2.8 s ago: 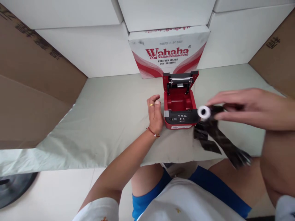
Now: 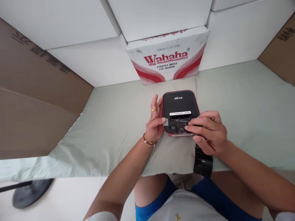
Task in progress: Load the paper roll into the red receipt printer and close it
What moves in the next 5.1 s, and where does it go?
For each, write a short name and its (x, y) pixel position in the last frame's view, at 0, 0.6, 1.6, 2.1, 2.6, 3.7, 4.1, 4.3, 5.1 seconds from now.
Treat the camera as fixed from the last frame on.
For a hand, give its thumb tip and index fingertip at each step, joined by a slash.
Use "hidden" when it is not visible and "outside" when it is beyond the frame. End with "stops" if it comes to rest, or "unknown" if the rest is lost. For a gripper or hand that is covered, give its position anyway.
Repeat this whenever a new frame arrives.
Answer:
red receipt printer with black lid: (181, 113) (180, 110) (181, 107) (181, 107) (181, 107) (180, 105) (181, 110) (180, 112) (181, 114)
black paper roll with loose tail: (176, 113) (176, 113) (216, 98) (221, 118) stops
black paper roll with loose tail: (203, 153) (203, 153) (203, 153) hidden hidden (178, 109) stops
left hand: (164, 117)/(158, 94) (167, 119)/(162, 96) (168, 110)/(165, 97) (167, 110)/(164, 97) (161, 107)/(161, 100) (184, 137)/(196, 131) (185, 136)/(193, 127) (168, 129)/(169, 109) (165, 119)/(165, 107)
right hand: (193, 136)/(183, 131) (192, 133)/(186, 133) (216, 106)/(212, 96) unknown

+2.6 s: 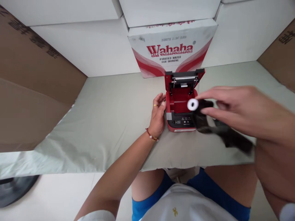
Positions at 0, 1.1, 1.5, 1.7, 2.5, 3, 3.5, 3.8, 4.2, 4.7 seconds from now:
red receipt printer with black lid: (183, 102) (184, 100) (185, 104) (186, 106) (186, 108) (186, 107) (186, 103) (186, 102) (184, 102) (184, 103)
black paper roll with loose tail: hidden (182, 104) (182, 104) (182, 104) (182, 104) (182, 104) (182, 104) (181, 104) (183, 104) (208, 130)
left hand: (164, 101)/(163, 94) (187, 132)/(202, 125) (189, 131)/(199, 121) (173, 123)/(176, 102) (169, 113)/(169, 100) (170, 117)/(160, 89) (169, 107)/(168, 91) (171, 105)/(168, 91) stops

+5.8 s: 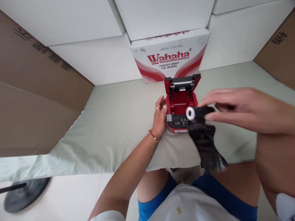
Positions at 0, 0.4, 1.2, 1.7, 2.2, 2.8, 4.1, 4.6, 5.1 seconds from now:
black paper roll with loose tail: (200, 113) (181, 106) (180, 106) (180, 106) hidden hidden hidden (229, 108) (225, 121)
left hand: (165, 104)/(164, 96) (182, 131)/(183, 117) (188, 130)/(189, 123) (187, 131)/(194, 126) (187, 130)/(193, 127) (167, 118)/(160, 100) (169, 108)/(166, 98) stops
right hand: (215, 109)/(217, 105) (185, 105)/(181, 103) (206, 72)/(201, 71) (202, 101)/(190, 104) (200, 109)/(189, 110) (197, 126)/(188, 125) unknown

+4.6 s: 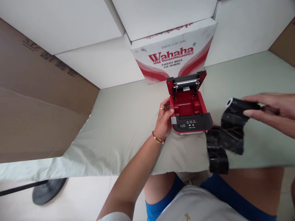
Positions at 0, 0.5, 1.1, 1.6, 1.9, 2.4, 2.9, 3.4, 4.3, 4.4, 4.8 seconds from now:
black paper roll with loose tail: (242, 107) (238, 121) stops
black paper roll with loose tail: (215, 132) (214, 131) (223, 130) (186, 105) (184, 104) (187, 107) stops
left hand: (174, 109)/(170, 99) (174, 108)/(170, 99) (170, 107)/(168, 105) (171, 108)/(170, 106) (169, 109)/(168, 107) (187, 132)/(192, 125) (186, 130)/(190, 124) (163, 116)/(168, 104) (176, 120)/(164, 95) (176, 120)/(164, 94) (171, 110)/(170, 97)
right hand: (245, 117)/(244, 107) (213, 130)/(208, 126) (219, 134)/(207, 123) (191, 102)/(187, 104) (188, 102)/(185, 103) (207, 71)/(201, 75) (203, 106)/(190, 108) (207, 111)/(191, 113) (206, 135)/(193, 128) (206, 135)/(193, 129) (197, 106)/(195, 115)

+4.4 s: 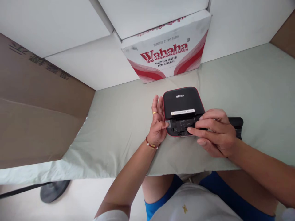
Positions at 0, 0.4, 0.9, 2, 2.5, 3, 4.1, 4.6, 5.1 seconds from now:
red receipt printer with black lid: (183, 111) (184, 106) (184, 106) (183, 106) (183, 106) (183, 106) (180, 106) (182, 110) (182, 110)
black paper roll with loose tail: (235, 122) (235, 122) (235, 122) (235, 122) (231, 123) (206, 122) (182, 110) stops
black paper roll with loose tail: (180, 109) (180, 109) (179, 109) (192, 124) (206, 142) stops
left hand: (170, 123)/(158, 96) (164, 112)/(165, 98) (168, 110)/(166, 100) (167, 110)/(165, 100) (167, 109)/(165, 101) (155, 117)/(157, 109) (186, 136)/(193, 132) (188, 136)/(195, 131) (189, 135)/(196, 132)
right hand: (199, 139)/(186, 132) (190, 108)/(189, 117) (180, 104)/(180, 105) unknown

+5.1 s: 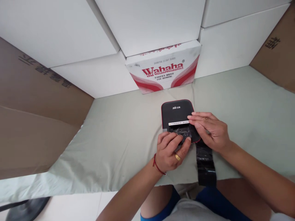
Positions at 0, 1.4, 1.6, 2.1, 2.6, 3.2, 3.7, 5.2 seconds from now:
left hand: (185, 144)/(192, 142) (166, 132)/(164, 118) (164, 132)/(155, 113) (166, 129)/(153, 106) (165, 127)/(162, 111) (166, 119)/(163, 113) stops
right hand: (196, 125)/(186, 123) (193, 142)/(183, 137) (196, 148)/(185, 142) (194, 150)/(188, 144) (190, 132)/(187, 138) (183, 118)/(179, 117) (183, 118)/(180, 117) (181, 114)/(177, 111)

